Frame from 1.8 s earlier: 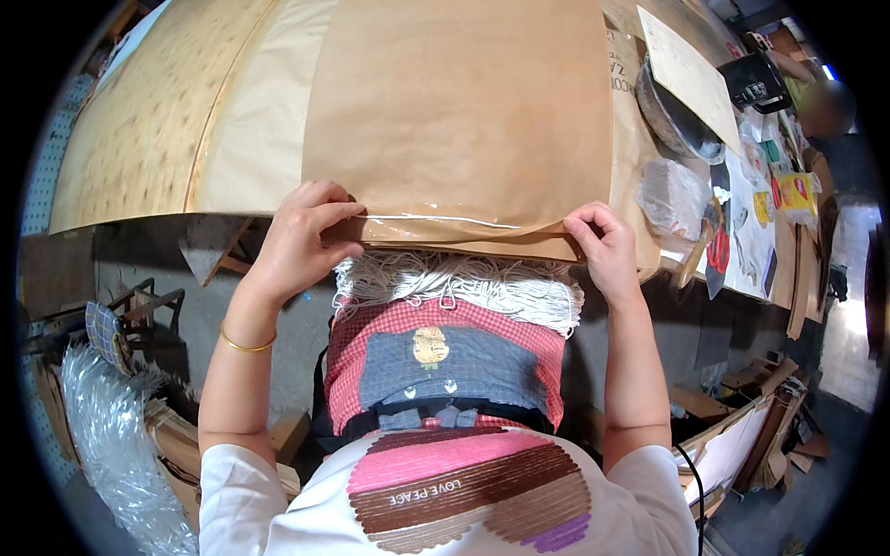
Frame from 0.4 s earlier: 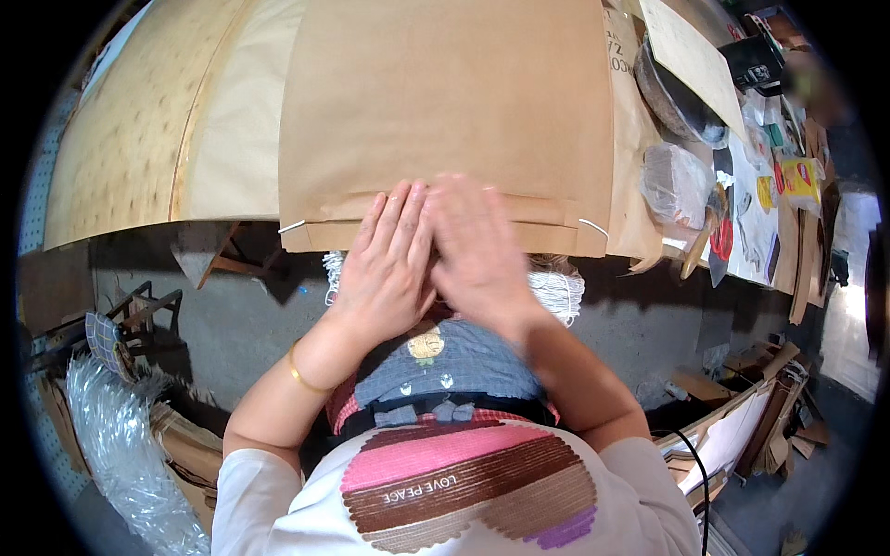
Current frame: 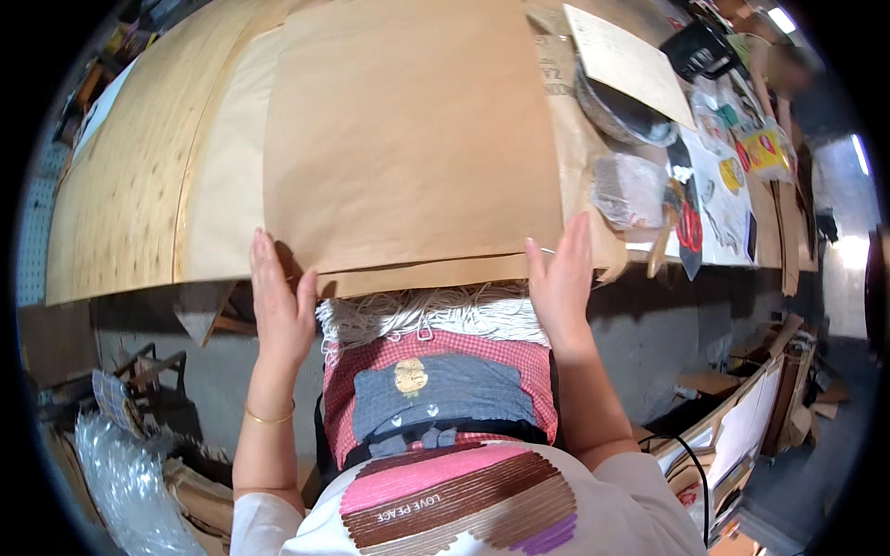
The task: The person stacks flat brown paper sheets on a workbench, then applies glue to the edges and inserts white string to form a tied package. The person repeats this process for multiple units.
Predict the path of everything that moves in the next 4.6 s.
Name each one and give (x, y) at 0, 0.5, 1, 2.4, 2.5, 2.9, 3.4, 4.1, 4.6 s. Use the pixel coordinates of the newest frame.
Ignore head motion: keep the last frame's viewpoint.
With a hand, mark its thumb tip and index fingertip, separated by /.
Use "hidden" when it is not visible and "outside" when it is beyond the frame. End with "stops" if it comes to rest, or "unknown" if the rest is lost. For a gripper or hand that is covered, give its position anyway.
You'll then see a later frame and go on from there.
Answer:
brown paper bag: (410, 139) (421, 110) (409, 121) (202, 165) stops
wooden-handled glue brush: (663, 234) (663, 234) (663, 234) (662, 229) (661, 229) (660, 250) (352, 281) (510, 265) (495, 260)
white string: (547, 250) (536, 250) (572, 285) (240, 261) stops
left hand: (309, 272)/(268, 232) (307, 268)/(282, 231) (302, 278)/(278, 259) (410, 283)/(410, 219) (411, 297)/(409, 246) (422, 335)/(425, 330) (318, 338)/(316, 324) (320, 317)/(316, 322) (320, 318)/(317, 316)
right hand: (520, 249)/(574, 216) (539, 237)/(563, 215) (582, 262)/(588, 231) (673, 248)/(665, 215) (671, 249)/(664, 219) (668, 235)/(669, 238) (352, 274)/(355, 269) (487, 245)/(496, 252) (479, 253)/(479, 252)

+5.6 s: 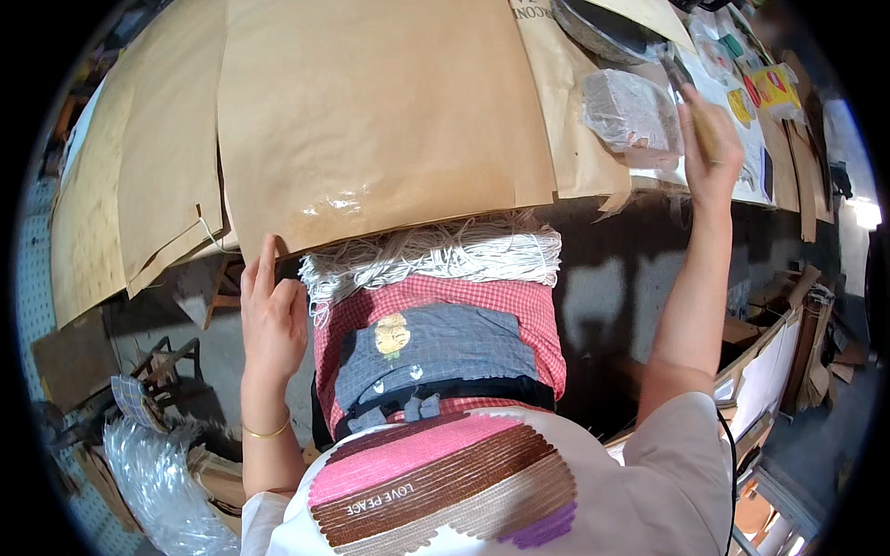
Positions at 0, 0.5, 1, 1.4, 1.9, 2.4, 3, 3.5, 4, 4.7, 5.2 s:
brown paper bag: (382, 108) (382, 108) (382, 108) (382, 108) (382, 108) (376, 106) (383, 115) (376, 103) (374, 74) (174, 114) (185, 139)
wooden-handled glue brush: (694, 108) (666, 140) stops
white string: hidden (298, 428) (340, 307) (367, 200) (405, 198) (385, 204) (460, 193) (525, 187) (514, 175) (253, 202) (203, 227)
left hand: (298, 289)/(295, 297) (181, 486)/(194, 485) (103, 350)/(115, 371) (200, 253)/(205, 263) (280, 238)/(279, 222) (304, 265)/(295, 223) (287, 216)/(280, 222) (371, 250)/(304, 186) (278, 223)/(243, 198) (105, 277)/(113, 276) (137, 251)/(129, 249)
right hand: (688, 110)/(687, 97) (433, 363)/(417, 352) (623, 253)/(616, 236) (535, 180)/(539, 173) (538, 200)/(560, 191) (513, 193)/(509, 189) (507, 168)/(519, 174) (403, 237)/(434, 156) (531, 170)/(552, 158) (268, 168)/(269, 164) (347, 292)/(325, 267)

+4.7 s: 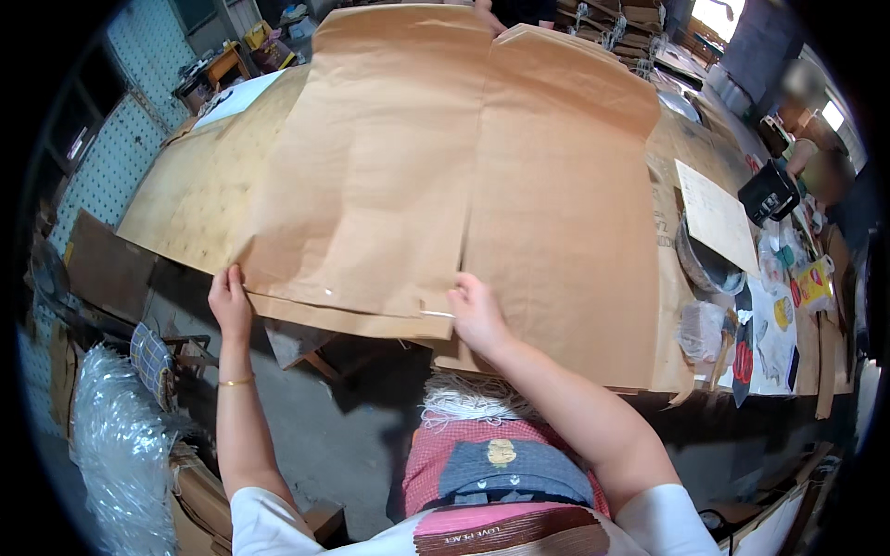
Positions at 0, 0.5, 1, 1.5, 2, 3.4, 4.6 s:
brown paper bag: (369, 181) (361, 207) (366, 214) stops
wooden-handled glue brush: (723, 347) (723, 347) (723, 351) (732, 264) (744, 262) (637, 366) (713, 358)
white string: (437, 314) (398, 314) stops
left hand: (233, 266)/(238, 270) (278, 271)/(270, 262) (493, 380)/(495, 367) (483, 435)/(489, 418) (462, 425)/(466, 416) (450, 395)/(445, 388) (405, 401)/(412, 393)
right hand: (452, 292)/(450, 287) (505, 417)/(491, 394) (720, 370)/(723, 349) (732, 253)/(735, 271) (749, 240)/(758, 254) (627, 362)/(630, 363) (668, 415)/(665, 405)

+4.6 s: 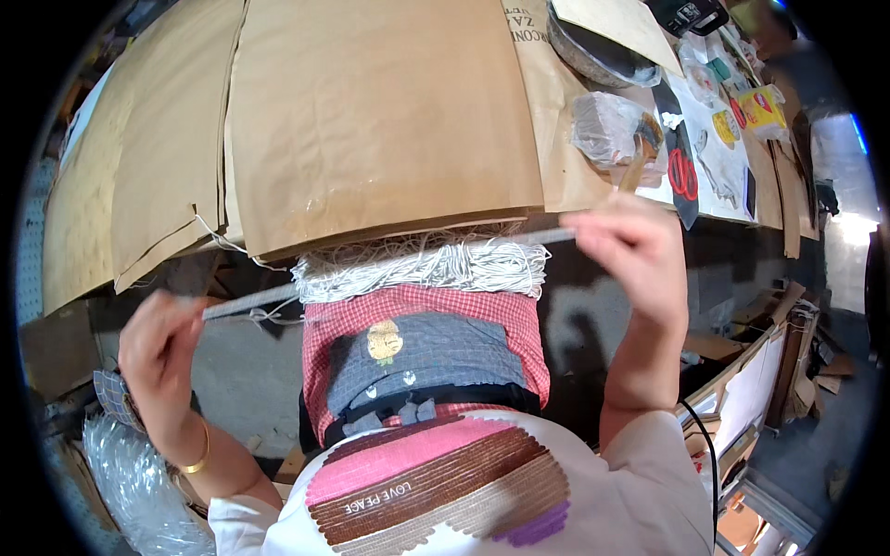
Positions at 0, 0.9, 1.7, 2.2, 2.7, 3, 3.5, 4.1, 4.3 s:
brown paper bag: (382, 111) (382, 111) (374, 112) (369, 104) (372, 114) (373, 94) (359, 73) (146, 132) (182, 136)
white string: (389, 264) (404, 198) hidden hidden (530, 189) (526, 186) (561, 201) (201, 207) (203, 226)
left hand: (203, 318)/(198, 306) (268, 227)/(261, 217) (291, 227)/(284, 215) (293, 217)/(280, 209) (373, 262)/(312, 188) (303, 236)/(258, 194) (259, 229)/(246, 221) (102, 257)/(108, 261) (111, 250)/(106, 254)
right hand: (576, 243)/(567, 229) (530, 199)/(542, 188) (507, 177)/(514, 179) (491, 162)/(501, 144) (386, 247)/(405, 171) (498, 189)/(545, 149) (564, 185)/(561, 149) (233, 187)/(235, 175) (241, 249)/(236, 227)

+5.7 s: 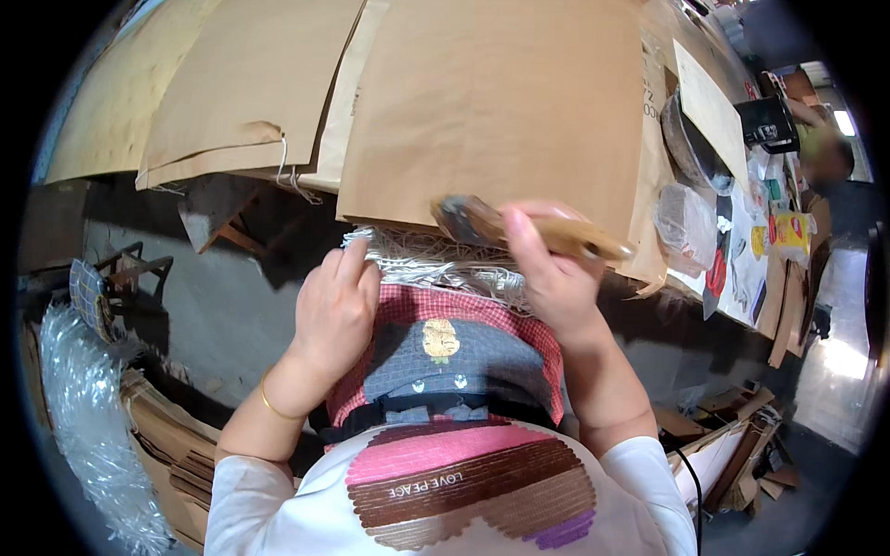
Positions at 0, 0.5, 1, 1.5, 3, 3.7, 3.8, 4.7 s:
wooden-handled glue brush: (528, 229) (586, 232) (567, 246) (620, 244) (703, 258) stops
white string: hidden hidden hidden hidden (501, 209) (503, 218) (507, 220) (611, 247)
left hand: (369, 284)/(370, 275) (381, 254)/(374, 251) (375, 247)/(367, 253) (368, 251)/(362, 255) (372, 188)/(369, 183) (390, 227)/(412, 198) (396, 233)/(413, 196) (443, 243)/(410, 160)
right hand: (507, 220)/(503, 223) (583, 214)/(583, 227) (540, 221)/(542, 225) (607, 228)/(605, 233) (596, 240)/(601, 235) (593, 247)/(597, 240) (591, 243)/(591, 239) (503, 240)/(555, 192)

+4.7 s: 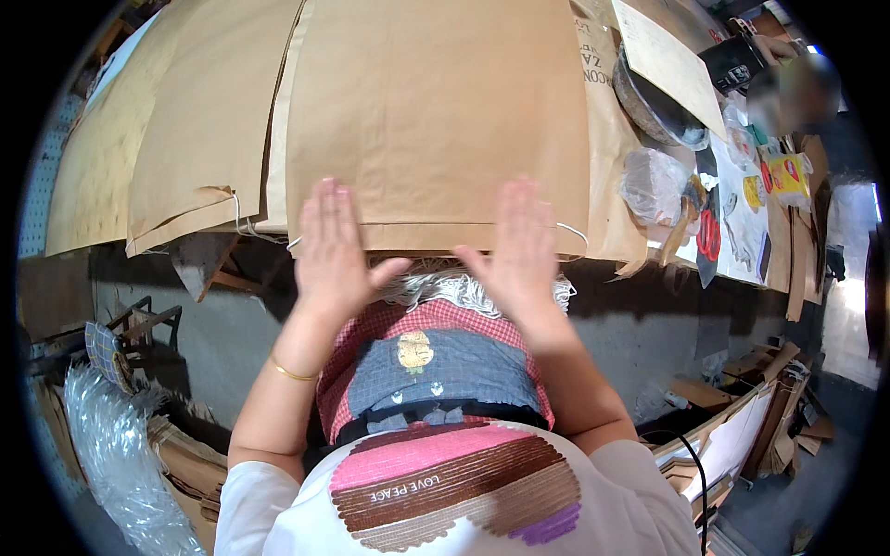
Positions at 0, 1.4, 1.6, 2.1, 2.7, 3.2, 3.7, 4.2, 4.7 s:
brown paper bag: (438, 118) (442, 85) (446, 90) (445, 89) (437, 86) (355, 77) (202, 97) (220, 94) (220, 94)
wooden-handled glue brush: (681, 225) (681, 225) (681, 225) (681, 225) (681, 225) (681, 225) (681, 225) (690, 216) (716, 131)
white string: (572, 232) (561, 231) (563, 233) hidden hidden (501, 269) (261, 208) (228, 210) hidden
left hand: (400, 260)/(351, 189) (332, 228)/(316, 186) (328, 227)/(316, 186) (323, 221)/(315, 186) (321, 221)/(312, 188) (237, 263)/(239, 274) (119, 214)/(117, 220) (384, 266)/(380, 261) (389, 313)/(385, 303)
right hand: (457, 246)/(500, 187) (562, 223)/(585, 206) (562, 223)/(586, 211) (557, 224)/(578, 213) (569, 219)/(580, 209) (520, 213)/(517, 196) (255, 185)/(267, 170) (684, 251)/(681, 213) (710, 123)/(710, 133)

